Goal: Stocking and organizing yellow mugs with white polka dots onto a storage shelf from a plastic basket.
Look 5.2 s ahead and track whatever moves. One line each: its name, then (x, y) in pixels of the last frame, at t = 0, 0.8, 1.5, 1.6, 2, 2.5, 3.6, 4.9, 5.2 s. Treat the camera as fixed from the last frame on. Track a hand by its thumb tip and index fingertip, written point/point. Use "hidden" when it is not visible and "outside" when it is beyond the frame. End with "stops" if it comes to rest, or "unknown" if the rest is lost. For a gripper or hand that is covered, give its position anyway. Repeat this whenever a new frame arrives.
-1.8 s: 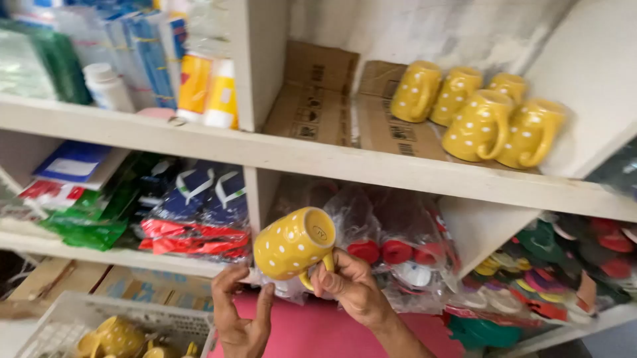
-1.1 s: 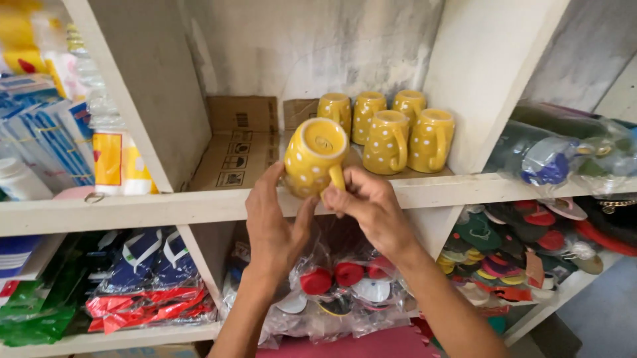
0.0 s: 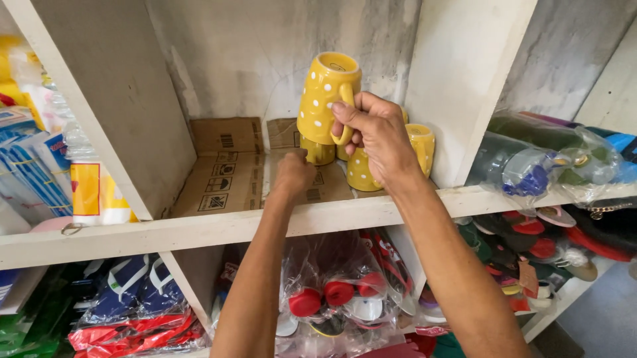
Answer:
yellow polka-dot mug: (327, 98) (335, 130) (323, 155) (322, 159) stops
left hand: (308, 168)/(306, 151) (318, 148)/(319, 142) (291, 135)/(295, 139) (291, 136)/(294, 140) (296, 135)/(299, 141) (307, 126)/(304, 141) (342, 157)/(319, 130) (344, 162)/(314, 130) (341, 158)/(312, 128)
right hand: (338, 105)/(340, 120) (342, 134)/(346, 148) (326, 158)/(331, 171) (325, 162)/(329, 174) (324, 163)/(329, 173) (323, 167)/(330, 177) (371, 166)/(391, 131) (338, 185)/(345, 174) (338, 182)/(341, 177)

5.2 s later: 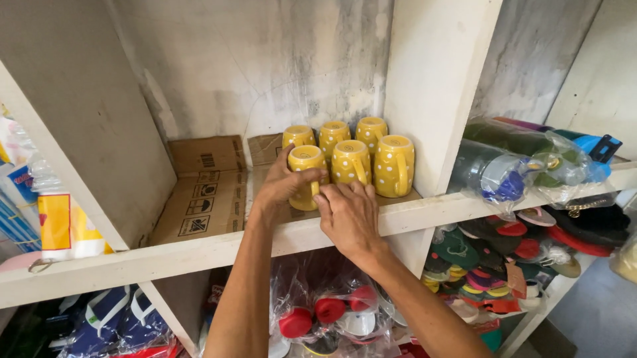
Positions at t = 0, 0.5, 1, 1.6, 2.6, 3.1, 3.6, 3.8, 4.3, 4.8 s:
left hand: (321, 175)/(292, 145) (292, 190)/(258, 157) outside outside outside outside outside outside outside outside
right hand: (319, 199)/(322, 194) (304, 260)/(306, 253) (244, 334)/(235, 325) outside outside outside outside outside outside outside

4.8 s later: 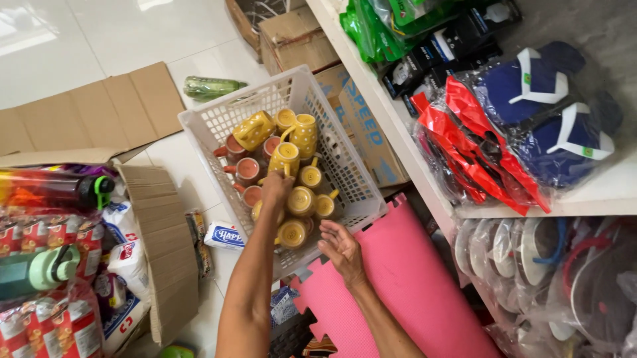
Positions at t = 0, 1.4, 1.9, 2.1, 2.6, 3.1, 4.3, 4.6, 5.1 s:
yellow polka-dot mug: (284, 161) (323, 185) (371, 227) (385, 240) (415, 276) (485, 292) (501, 350) outside hidden
left hand: (293, 177)/(287, 177) (330, 217)/(326, 215) (366, 261)/(369, 249) (378, 271)/(378, 266) (407, 310)/(412, 304) (411, 329)/(408, 295) (394, 283)/(412, 268) outside/(535, 327) outside
right hand: (320, 243)/(323, 223) (339, 234)/(339, 219) (365, 244)/(364, 236) (376, 259)/(376, 241) (406, 287)/(400, 269) (479, 312)/(479, 291) outside outside outside

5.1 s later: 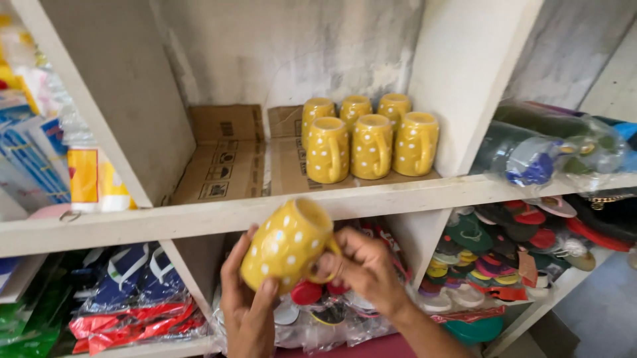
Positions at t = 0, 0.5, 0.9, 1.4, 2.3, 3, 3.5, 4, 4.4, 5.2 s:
yellow polka-dot mug: (287, 246) (386, 133) (419, 104) (414, 107) (438, 81) (416, 64) (402, 74) (399, 78) stops
left hand: (272, 278)/(243, 238) (357, 158)/(346, 123) (391, 134)/(377, 97) (385, 142)/(369, 102) (375, 156)/(370, 125) (390, 165)/(390, 138) stops
right hand: (324, 260)/(323, 260) (410, 158)/(405, 157) (442, 131)/(440, 128) (437, 143)/(436, 134) (461, 105)/(463, 106) (424, 69)/(428, 73) (408, 74)/(412, 79) (404, 78)/(412, 82) (403, 81)/(408, 86) (410, 73)/(415, 68)

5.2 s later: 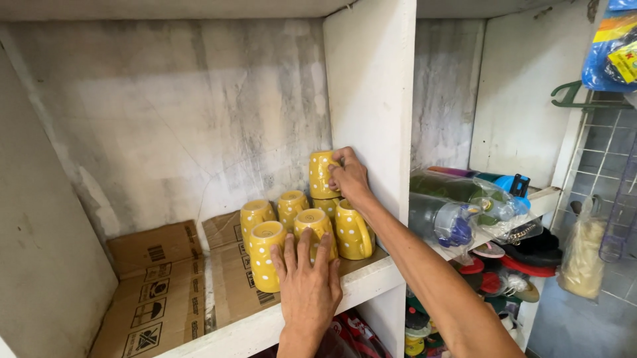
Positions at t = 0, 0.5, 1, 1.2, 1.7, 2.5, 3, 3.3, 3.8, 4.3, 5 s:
left hand: (335, 263)/(326, 234) (337, 263)/(328, 234) (337, 262)/(328, 234) (338, 262)/(328, 233) (330, 263)/(326, 246) outside outside outside outside outside outside
right hand: (332, 165)/(336, 160) (332, 169)/(335, 161) (333, 170)/(336, 160) (336, 172)/(339, 160) (315, 192)/(317, 189) outside outside outside outside outside outside

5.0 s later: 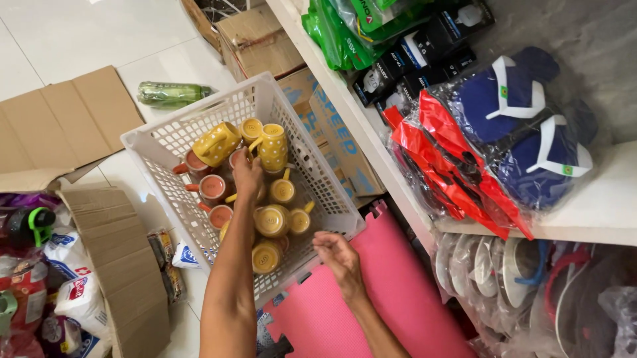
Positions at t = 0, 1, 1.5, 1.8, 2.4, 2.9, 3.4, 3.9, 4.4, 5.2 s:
yellow polka-dot mug: (273, 147) (278, 146) (328, 226) (351, 268) (395, 302) outside outside (372, 352) (411, 335) (418, 333)
left hand: (257, 160)/(244, 147) (273, 164)/(268, 166) (323, 255)/(316, 243) (342, 303)/(346, 293) outside outside outside/(365, 342) (300, 309)/(356, 283) (360, 327)/(361, 296) (364, 332)/(381, 323)
right hand: (319, 251)/(316, 239) (319, 251)/(316, 243) (330, 268)/(327, 256) (348, 298)/(339, 297) (412, 340)/(403, 331) outside outside outside/(402, 350) (455, 340)/(441, 350) (464, 352)/(452, 341)

